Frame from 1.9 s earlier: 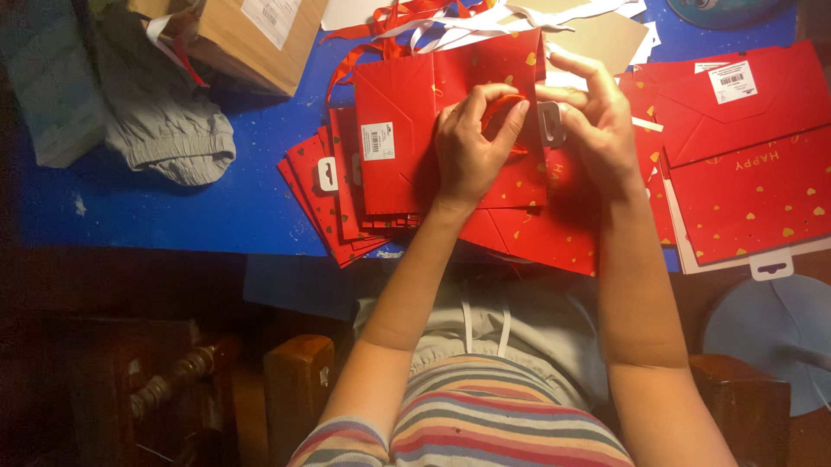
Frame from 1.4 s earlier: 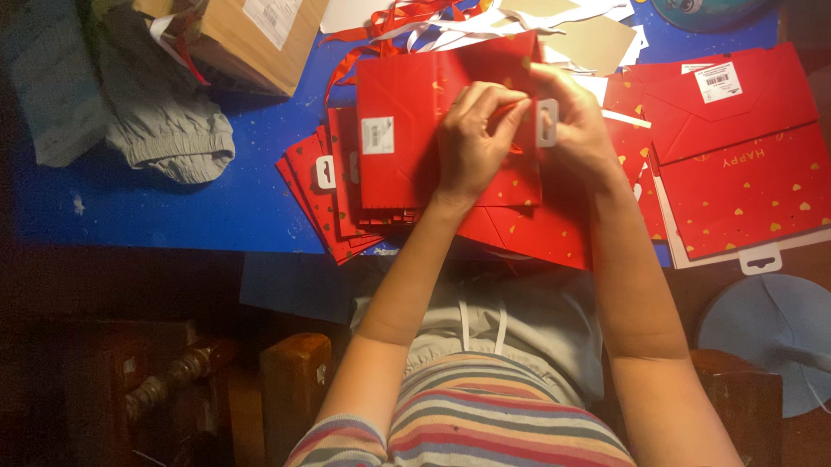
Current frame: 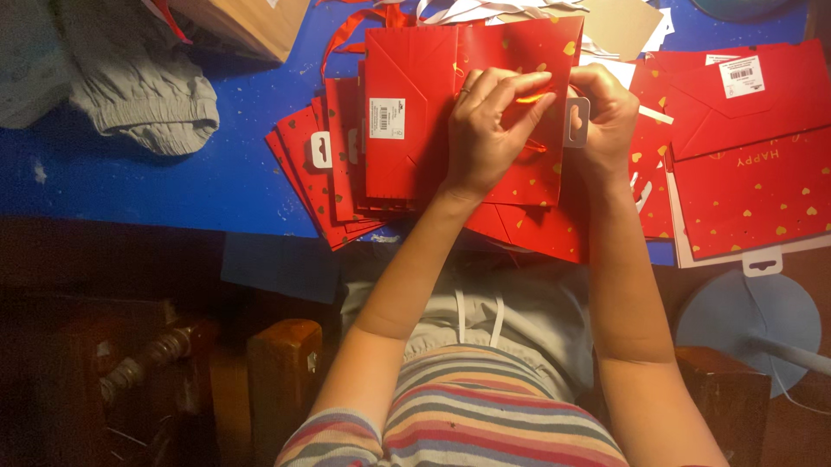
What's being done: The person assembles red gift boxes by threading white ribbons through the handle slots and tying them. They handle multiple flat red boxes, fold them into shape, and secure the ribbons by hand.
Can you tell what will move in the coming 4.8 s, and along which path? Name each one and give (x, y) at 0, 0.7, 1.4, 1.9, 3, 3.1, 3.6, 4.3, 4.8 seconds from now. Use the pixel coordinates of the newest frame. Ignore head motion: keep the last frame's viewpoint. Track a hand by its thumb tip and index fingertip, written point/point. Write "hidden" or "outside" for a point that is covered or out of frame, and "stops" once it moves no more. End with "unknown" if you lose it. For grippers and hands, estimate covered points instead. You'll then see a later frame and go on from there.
left hand: (548, 98)/(544, 75) (551, 101)/(545, 76) (544, 96)/(535, 87) (538, 96)/(533, 86) (548, 100)/(550, 70) (533, 109)/(546, 78) (537, 96)/(538, 80) (525, 108)/(537, 84) (534, 105)/(541, 82)

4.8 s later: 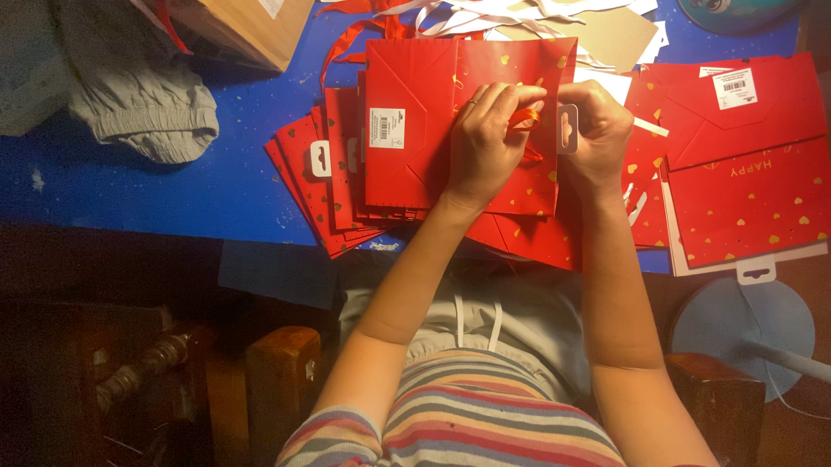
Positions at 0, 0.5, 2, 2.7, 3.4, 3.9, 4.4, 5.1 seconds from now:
red gift bag with gold hearts and white hang tab: (465, 126) (465, 126) (462, 126) (463, 124) (456, 109) (446, 110) stops
red satin ribbon: (525, 121) (527, 119) (518, 123) (464, 132) (383, 129) (375, 127) (372, 130) (388, 145)
left hand: (532, 114)/(539, 91) (539, 110)/(543, 88) (544, 107)/(534, 90) (444, 74)/(423, 56) (529, 134)/(519, 121) (521, 129)/(508, 123) (526, 134)/(510, 130) (525, 132)/(513, 129)
right hand: (549, 106)/(552, 102) (559, 102)/(561, 88) (552, 106)/(557, 101) (557, 106)/(555, 95) (559, 132)/(551, 104) (537, 138)/(537, 118) (543, 137)/(541, 125) (542, 137)/(544, 115)

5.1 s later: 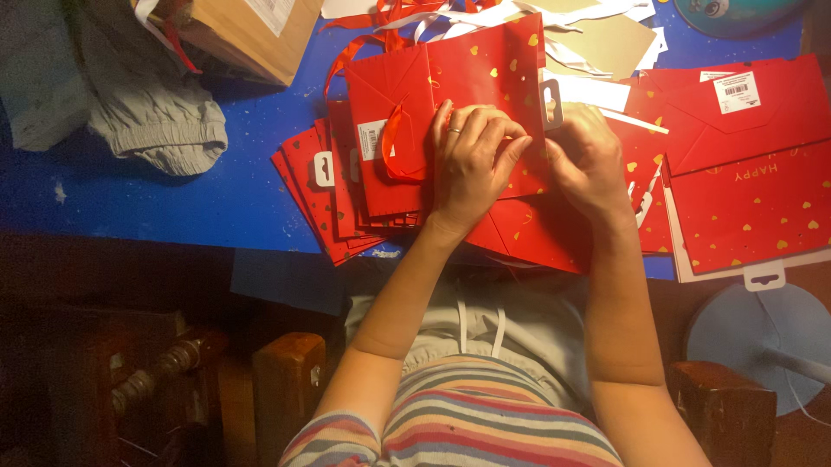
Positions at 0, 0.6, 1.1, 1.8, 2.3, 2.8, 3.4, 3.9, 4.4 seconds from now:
red satin ribbon: (392, 153) (410, 146) (418, 141) (416, 143) (411, 159) (425, 172) hidden hidden hidden
left hand: (527, 139)/(515, 135) (529, 140)/(519, 135) (530, 142)/(520, 137) (540, 141)/(511, 138) (539, 140)/(512, 139) (547, 144)/(515, 139) (534, 143)/(523, 138) stops
right hand: (545, 143)/(546, 121) (546, 135)/(550, 108) (558, 123)/(561, 124) (547, 145)/(546, 134) (542, 146)/(544, 131) (546, 146)/(546, 133) (556, 129)/(565, 120) (554, 133)/(565, 128) (551, 141)/(555, 127)

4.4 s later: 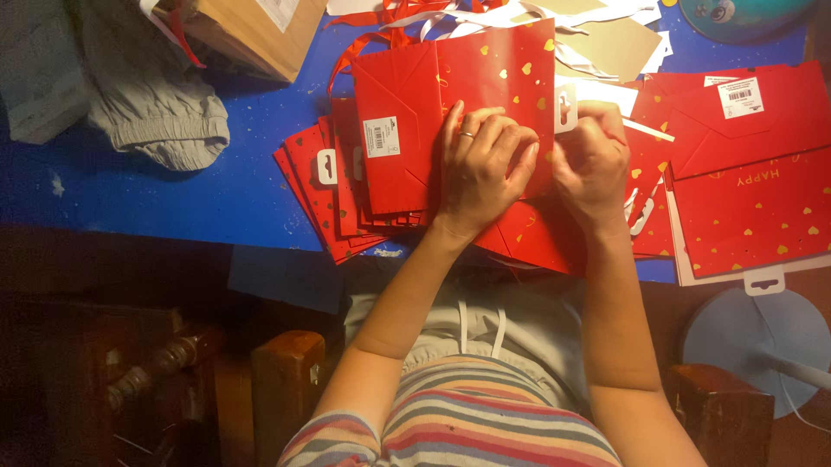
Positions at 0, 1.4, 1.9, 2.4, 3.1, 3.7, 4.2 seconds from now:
left hand: (534, 145)/(529, 138) (537, 147)/(531, 131) (534, 147)/(535, 132) (533, 149)/(533, 139) (532, 143)/(530, 110) (563, 163)/(546, 116) (553, 143)/(551, 127)
right hand: (554, 143)/(558, 129) (554, 150)/(555, 128) (562, 145)/(560, 126) (554, 148)/(555, 137) (551, 147)/(555, 138) (640, 86)/(643, 91) unknown

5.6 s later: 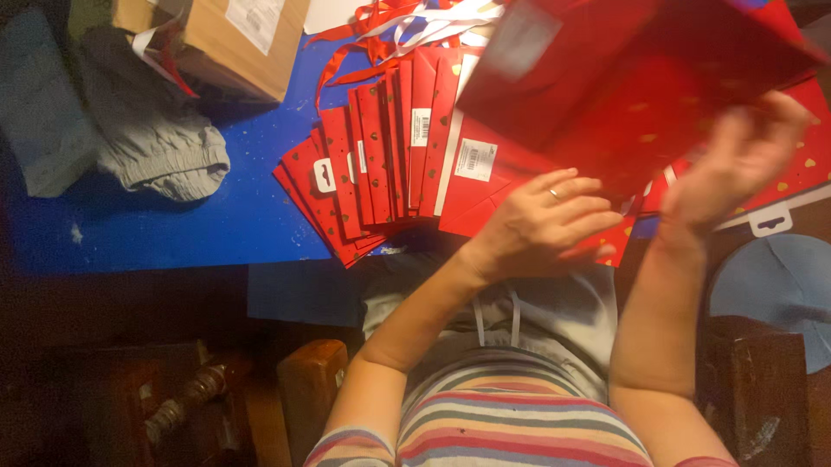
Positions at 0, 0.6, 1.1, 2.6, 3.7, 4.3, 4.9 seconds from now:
red gift bag with gold hearts and white hang tab: (630, 84) (724, 122) stops
red gift bag with gold hearts: (543, 192) (501, 136) (468, 136) (470, 142) (458, 141) stops
white ribbon: (641, 179) (641, 179) (641, 179) (529, 135) (534, 136) (520, 137) (516, 139)
white ribbon: hidden hidden hidden (552, 135) (614, 69) stops
left hand: (605, 241)/(611, 205) (565, 181)/(543, 135) (541, 132)/(520, 122) (521, 131)/(514, 128) (542, 134)/(519, 118) (521, 132)/(510, 129) (515, 130)/(505, 124)
right hand: (727, 113)/(744, 100) (767, 186)/(775, 166) (561, 141)/(561, 115) (542, 135)/(546, 136) (576, 132)/(579, 119) (543, 138)/(554, 121) (540, 135)/(543, 129)

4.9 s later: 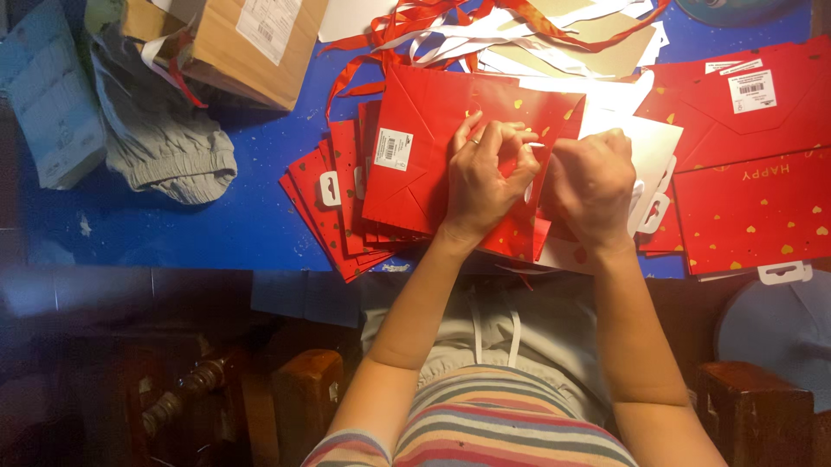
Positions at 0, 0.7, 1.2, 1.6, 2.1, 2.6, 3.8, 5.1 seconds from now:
white ribbon: (530, 158) (530, 186) (524, 157) (525, 178) (533, 171) stops
white ribbon: (640, 93) (605, 135) (643, 107) (646, 105) (642, 111) (638, 119) hidden hidden
left hand: (529, 149)/(520, 142) (542, 150)/(537, 144) (548, 149)/(540, 131) (537, 139)/(530, 137) (561, 157)/(545, 138) (538, 137)/(525, 139) (547, 149)/(540, 137) (537, 137)/(530, 131)

